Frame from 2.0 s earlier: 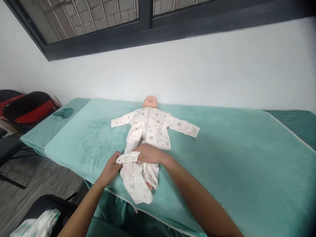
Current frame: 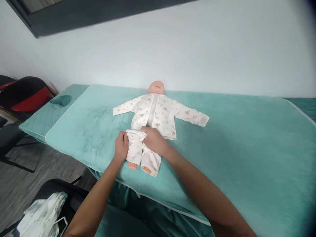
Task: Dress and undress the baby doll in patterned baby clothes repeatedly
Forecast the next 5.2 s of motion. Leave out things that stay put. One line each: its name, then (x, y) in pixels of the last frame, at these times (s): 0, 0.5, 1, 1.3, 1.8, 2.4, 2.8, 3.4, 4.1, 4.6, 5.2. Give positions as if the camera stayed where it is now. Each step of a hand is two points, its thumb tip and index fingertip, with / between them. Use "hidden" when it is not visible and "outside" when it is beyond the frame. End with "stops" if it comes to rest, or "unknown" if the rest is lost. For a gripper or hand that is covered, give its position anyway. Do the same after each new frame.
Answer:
white patterned baby pants: (143, 151) (144, 153) (144, 153) (144, 153) (144, 153) (142, 151) (142, 152) (139, 151) (144, 143) (145, 143) (147, 142)
left hand: (126, 135)/(128, 138) (143, 133)/(143, 120) unknown
right hand: (144, 137)/(143, 139) (152, 123)/(160, 124) (157, 117)/(163, 113) (163, 113)/(166, 118) (197, 118)/(200, 115) (156, 140)/(160, 141) (158, 142)/(163, 144) (157, 149)/(159, 150) (167, 127)/(168, 129) (161, 132)/(162, 131) (160, 129)/(164, 122)

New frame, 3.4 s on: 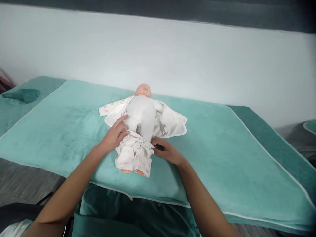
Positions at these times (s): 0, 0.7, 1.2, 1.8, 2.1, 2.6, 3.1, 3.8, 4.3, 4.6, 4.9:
white patterned baby pants: (134, 153) (138, 143) (138, 144) (140, 143) (139, 143) (139, 143) (140, 140) (139, 142) (137, 141) stops
left hand: (128, 131)/(127, 133) (127, 116)/(124, 118) (128, 118)/(125, 123) (122, 127)/(130, 120) (126, 128)/(131, 121) (127, 123)/(125, 121) (127, 121)/(124, 119) (128, 127)/(128, 122) (129, 120)/(124, 117) (126, 117)/(124, 113) (124, 117)/(124, 113)
right hand: (151, 149)/(152, 150) (158, 127)/(158, 128) (153, 132)/(153, 131) (152, 129)/(155, 123) (153, 128)/(154, 121) (153, 127)/(157, 116) (156, 114)/(155, 114) (148, 121)/(149, 114) (151, 118)/(150, 113) stops

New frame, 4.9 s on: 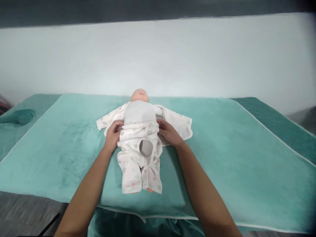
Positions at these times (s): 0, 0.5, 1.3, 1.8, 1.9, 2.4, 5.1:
white patterned baby pants: (140, 155) (140, 158) (140, 155) (141, 151) (141, 151) (140, 149) (144, 147)
left hand: (124, 130)/(124, 125) (126, 128)/(124, 130) (128, 125)/(125, 125) (126, 114)/(124, 117) (125, 116)/(125, 119) (129, 129)/(132, 127) (133, 122)/(136, 119)
right hand: (154, 128)/(153, 123) (155, 127)/(156, 127) (154, 127)/(156, 129) (148, 110)/(153, 115) (149, 113)/(153, 117) (152, 130)/(149, 124) (152, 118)/(151, 115)

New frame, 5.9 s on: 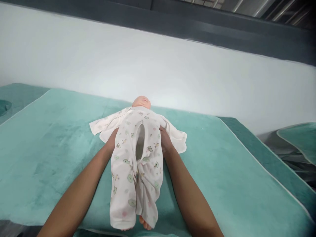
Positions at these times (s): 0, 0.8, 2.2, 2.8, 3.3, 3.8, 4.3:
white patterned baby pants: (137, 165) (140, 162) (137, 161) (138, 158) (137, 156) (134, 155) (139, 163)
left hand: (129, 134)/(131, 130) (130, 131)/(133, 128) (120, 121)/(123, 118) (133, 112)/(128, 114) (122, 116)/(124, 116) (116, 154)/(119, 150) (126, 218)/(127, 204)
right hand: (152, 128)/(150, 125) (152, 130)/(155, 129) (148, 119)/(147, 118) (142, 111)/(146, 114) (150, 119)/(148, 116) (155, 154)/(154, 145) (147, 219)/(151, 209)

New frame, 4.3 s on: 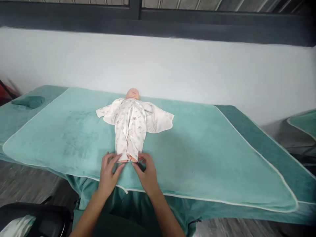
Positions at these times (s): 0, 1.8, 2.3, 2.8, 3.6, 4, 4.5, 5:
left hand: (121, 162)/(121, 155) (129, 124)/(129, 117) (120, 122)/(122, 120) (108, 129)/(116, 129) (96, 116)/(95, 118) (102, 118)/(102, 118) (102, 116)/(101, 122) (101, 115)/(105, 117)
right hand: (134, 163)/(137, 158) (137, 126)/(135, 124) (143, 132)/(141, 133) (146, 137)/(144, 139) (163, 123)/(165, 124) (136, 121)/(136, 122) (142, 132)/(144, 138) (120, 106)/(120, 102)

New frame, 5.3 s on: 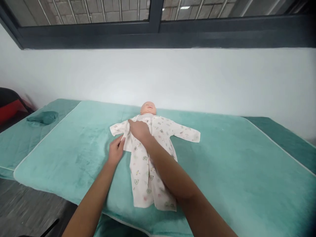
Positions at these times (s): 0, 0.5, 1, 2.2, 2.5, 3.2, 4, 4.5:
left hand: (124, 139)/(127, 136) (137, 147)/(141, 142) (157, 146)/(162, 143) (151, 110)/(151, 112) (152, 111)/(152, 113) (152, 112)/(152, 114) (152, 110)/(151, 110) (149, 114)/(151, 112)
right hand: (133, 127)/(131, 124) (146, 120)/(142, 120) (158, 118)/(156, 118) (158, 110)/(156, 112) (155, 109)/(154, 110) (156, 114)/(152, 113) (152, 115)/(152, 113) (158, 110)/(157, 113)

